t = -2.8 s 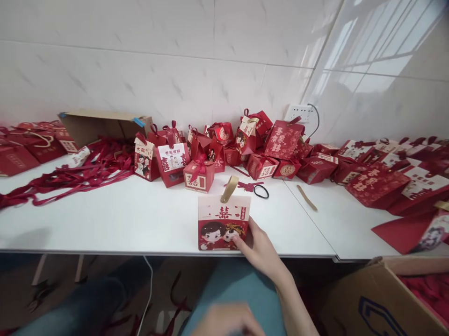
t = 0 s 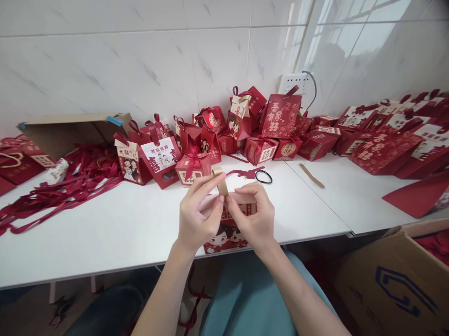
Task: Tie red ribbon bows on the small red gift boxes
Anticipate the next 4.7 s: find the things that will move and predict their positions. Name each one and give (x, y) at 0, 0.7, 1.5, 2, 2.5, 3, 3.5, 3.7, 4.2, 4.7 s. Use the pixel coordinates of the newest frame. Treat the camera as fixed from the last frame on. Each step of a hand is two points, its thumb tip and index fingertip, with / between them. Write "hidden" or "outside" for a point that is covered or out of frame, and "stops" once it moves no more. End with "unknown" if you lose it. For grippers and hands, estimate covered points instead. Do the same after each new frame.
red cartoon-couple gift box with gold loop: (227, 227) (228, 225) (248, 224) (294, 263) (286, 259) (352, 288) (311, 256) (317, 273) (298, 246) (312, 234)
left hand: (219, 197)/(226, 174) (214, 215)/(192, 178) (235, 245)/(215, 209) (292, 299)/(247, 233) (242, 230)/(271, 236) (284, 288)/(290, 249) outside/(250, 215) outside/(259, 230) (247, 216)/(274, 214) (261, 245)/(257, 216)
right hand: (232, 197)/(237, 193) (243, 213)/(252, 185) (266, 230)/(260, 209) (310, 263)/(277, 224) (317, 231)/(333, 285) (347, 215)/(310, 216) unknown

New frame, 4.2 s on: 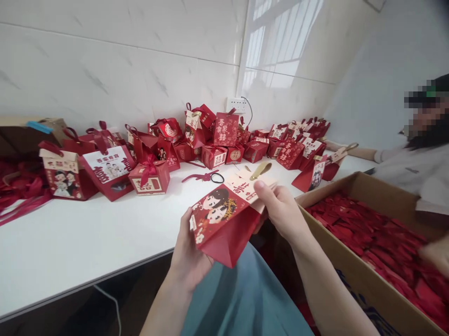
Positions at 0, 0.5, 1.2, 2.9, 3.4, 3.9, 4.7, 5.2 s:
red cartoon-couple gift box with gold loop: (226, 217) (236, 208) (234, 223) (231, 239) (223, 240) (214, 241) (262, 267) (244, 246)
left hand: (196, 207)/(216, 202) (202, 220)/(204, 206) (220, 252)/(190, 213) (197, 244)/(207, 225) outside outside/(182, 259) (232, 306)/(209, 245) (218, 255)/(243, 255)
right hand: (251, 182)/(248, 215) (268, 190)/(257, 192) (268, 205)/(262, 205) (247, 213)/(238, 210) unknown

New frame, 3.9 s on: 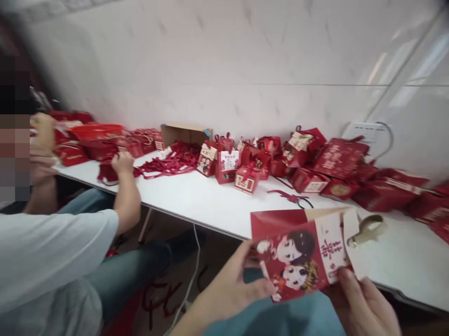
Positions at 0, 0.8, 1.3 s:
red cartoon-couple gift box with gold loop: (305, 252) (370, 320) (345, 280)
left hand: (277, 298)/(272, 245) (312, 319)/(305, 249) (310, 264)/(336, 290)
right hand: (348, 276)/(337, 260) (391, 297)/(379, 283) (419, 273)/(406, 308)

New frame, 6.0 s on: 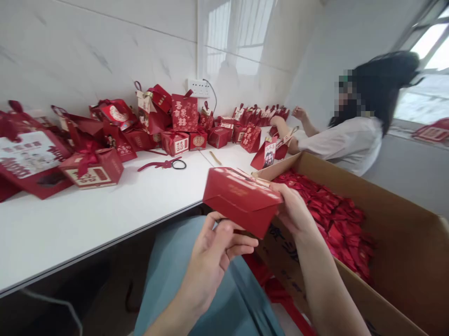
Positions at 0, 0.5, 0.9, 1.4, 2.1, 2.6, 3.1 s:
red cartoon-couple gift box with gold loop: (242, 199) (299, 216) (224, 160) (225, 131) (223, 135) stops
red window gift box with white flap: (29, 163) (29, 163) (29, 163) (29, 163) (29, 163) (20, 178) (201, 102)
left hand: (234, 220)/(236, 217) (279, 228)/(283, 216) (167, 205)/(169, 198) (149, 214)/(148, 206) (148, 216)/(148, 207) (148, 219)/(147, 205) (142, 214)/(144, 206)
right hand: (269, 183)/(269, 199) (313, 202)/(300, 212) (247, 160)/(244, 165) (230, 134)/(231, 134) (132, 167)/(132, 155) (14, 153)/outside (210, 100)/(213, 92)

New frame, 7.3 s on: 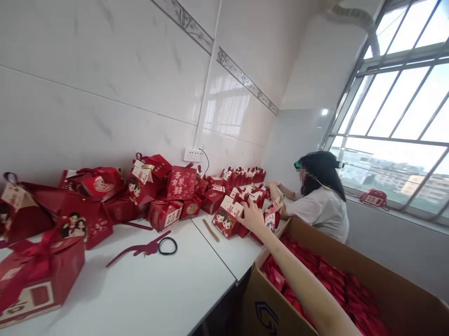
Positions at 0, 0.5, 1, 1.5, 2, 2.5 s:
small red gift box with ribbon bow: (39, 280) (39, 280) (39, 280) (26, 297) outside outside
right hand: (235, 216)/(239, 207) (244, 202)/(245, 197) (199, 216)/(198, 213) (7, 328)/(29, 271) outside/(136, 291) outside

